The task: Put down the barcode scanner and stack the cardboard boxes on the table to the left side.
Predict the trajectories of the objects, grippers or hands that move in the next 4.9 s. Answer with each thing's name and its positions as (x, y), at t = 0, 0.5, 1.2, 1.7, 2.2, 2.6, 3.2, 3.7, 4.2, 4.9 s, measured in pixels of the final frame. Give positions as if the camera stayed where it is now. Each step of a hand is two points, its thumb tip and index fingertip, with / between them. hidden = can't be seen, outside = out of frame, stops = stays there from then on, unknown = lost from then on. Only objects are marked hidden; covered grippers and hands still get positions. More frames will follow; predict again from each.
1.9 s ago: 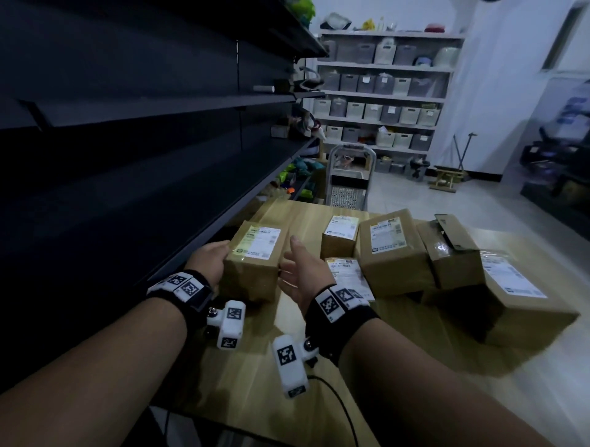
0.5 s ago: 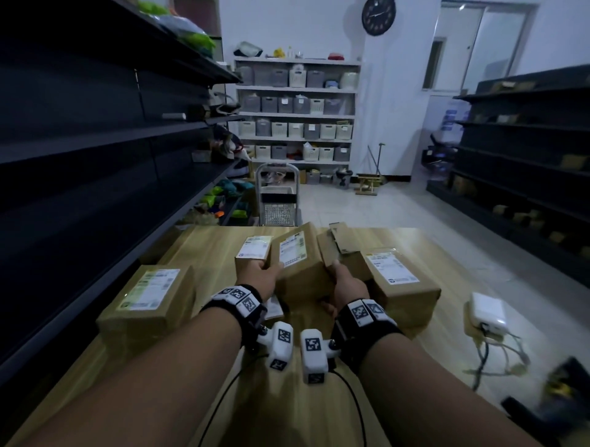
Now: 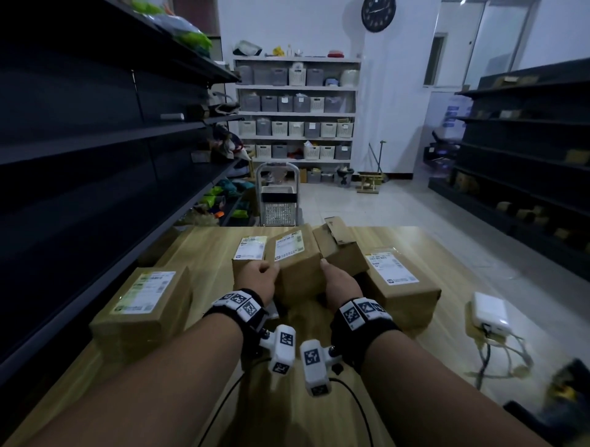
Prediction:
wide cardboard box with green-marked label: (295, 265) (261, 241) (217, 259) (231, 260) (251, 271) (216, 272) (214, 274) (211, 281) (214, 282) (210, 308)
left hand: (275, 262)/(275, 265) (230, 238)/(229, 235) (201, 258)/(198, 246) (227, 263)/(225, 253) (225, 272)/(226, 266) (178, 280)/(179, 271) (169, 289)/(173, 285) (191, 316)/(183, 292) (215, 316)/(208, 273) (179, 295)/(166, 280)
right hand: (319, 256)/(313, 270) (298, 242)/(293, 256) (253, 272)/(241, 290) (266, 273)/(252, 297) (274, 284)/(294, 285) (238, 275)/(239, 289) (247, 291)/(247, 283) (242, 299)/(247, 290) (273, 318)/(278, 296) (209, 320)/(225, 297)

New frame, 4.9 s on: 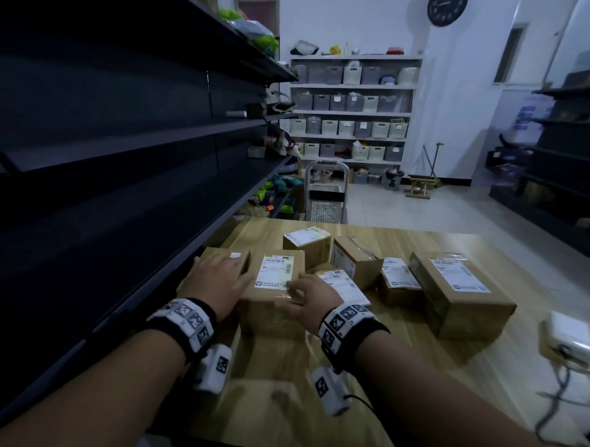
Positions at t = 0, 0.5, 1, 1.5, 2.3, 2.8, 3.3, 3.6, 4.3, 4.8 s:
wide cardboard box with green-marked label: (273, 290) (264, 286) (263, 298) stops
small cardboard box with yellow-green label: (307, 246) (307, 246) (307, 246) (307, 246) (301, 226) (297, 215) (214, 236) (215, 246) stops
small taped cardboard box: (357, 261) (357, 261) (357, 261) (357, 261) (371, 236) (376, 210) (277, 240) (254, 250) (250, 256) (256, 255)
left hand: (253, 274)/(240, 259) (234, 282)/(222, 269) (263, 248)/(246, 236) (314, 219)/(293, 214) unknown
right hand: (279, 299)/(290, 281) (268, 301)/(277, 278) (317, 254)/(327, 244) (355, 233)/(372, 229) (349, 250)/(368, 250) (368, 206)/(373, 226) (292, 225)/(295, 245) (274, 229)/(281, 251) (265, 241)/(271, 245) (317, 231)/(315, 244)

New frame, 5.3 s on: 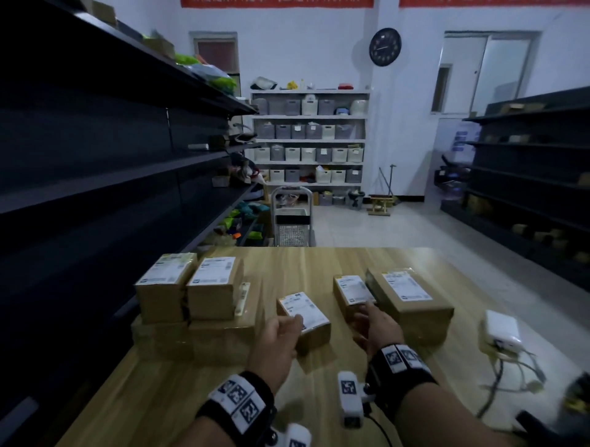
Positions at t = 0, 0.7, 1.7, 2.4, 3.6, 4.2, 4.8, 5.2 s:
small flat cardboard box with large label: (303, 319) (303, 319) (303, 319) (299, 276) hidden (212, 258) stops
large cardboard box with white label: (409, 302) (409, 302) (409, 302) (409, 302) (409, 302) (409, 302) (408, 306) (391, 278)
left hand: (297, 314)/(299, 320) (310, 322)/(308, 316) (291, 331)/(305, 330) (294, 277)/(291, 278) (246, 216)/(254, 234) (359, 282)/(363, 296) (391, 294)/(395, 304) (379, 273)/(381, 283)
right hand: (364, 300)/(354, 311) (366, 319)/(348, 326) (364, 309)/(343, 317) (353, 275)/(329, 286) (306, 243)/(294, 259) (453, 279)/(443, 290) (448, 303)/(439, 308) (435, 282)/(429, 277)

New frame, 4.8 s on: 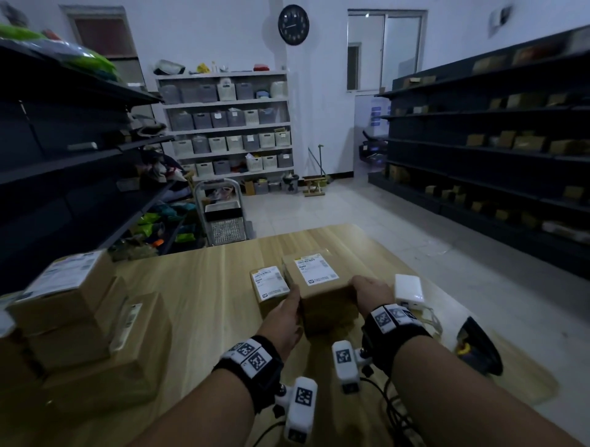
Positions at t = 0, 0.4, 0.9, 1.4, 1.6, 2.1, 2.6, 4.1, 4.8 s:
small cardboard box with white label: (269, 288) (269, 288) (269, 288) (269, 288) (269, 288) (269, 288) (269, 288) (162, 309) (148, 311)
large cardboard box with white label: (320, 289) (293, 266) (208, 307) (199, 326) (191, 326) (187, 332) (186, 343) stops
left hand: (295, 283)/(306, 291) (265, 267)/(282, 275) (171, 310)/(187, 313) (165, 323)/(186, 329) (179, 339)/(196, 355) (180, 320)/(191, 332) (242, 246)/(242, 276) (112, 287)/(153, 305) (26, 285)/(37, 289)
right hand: (353, 280)/(348, 285) (333, 263)/(330, 257) (248, 306)/(239, 304) (227, 326)/(228, 314) (216, 331)/(223, 316) (231, 311)/(235, 310) (291, 267)/(287, 286) (188, 276)/(190, 304) (166, 306)/(193, 269)

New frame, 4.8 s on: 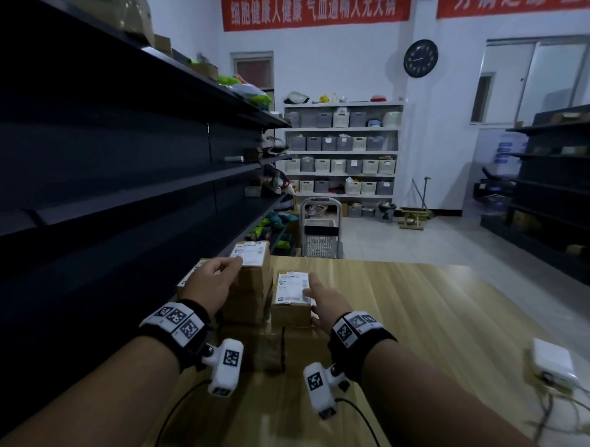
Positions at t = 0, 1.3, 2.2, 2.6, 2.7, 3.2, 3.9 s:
black corded barcode scanner: outside outside outside outside outside outside (451, 328)
left hand: (239, 256)/(239, 260) (292, 292)/(289, 306) (510, 351)/(496, 361) outside/(574, 397) outside/(583, 414) outside (464, 354)/(446, 335)
right hand: (307, 298)/(327, 274) (397, 288)/(376, 310) outside outside outside outside (497, 307)/(470, 325)

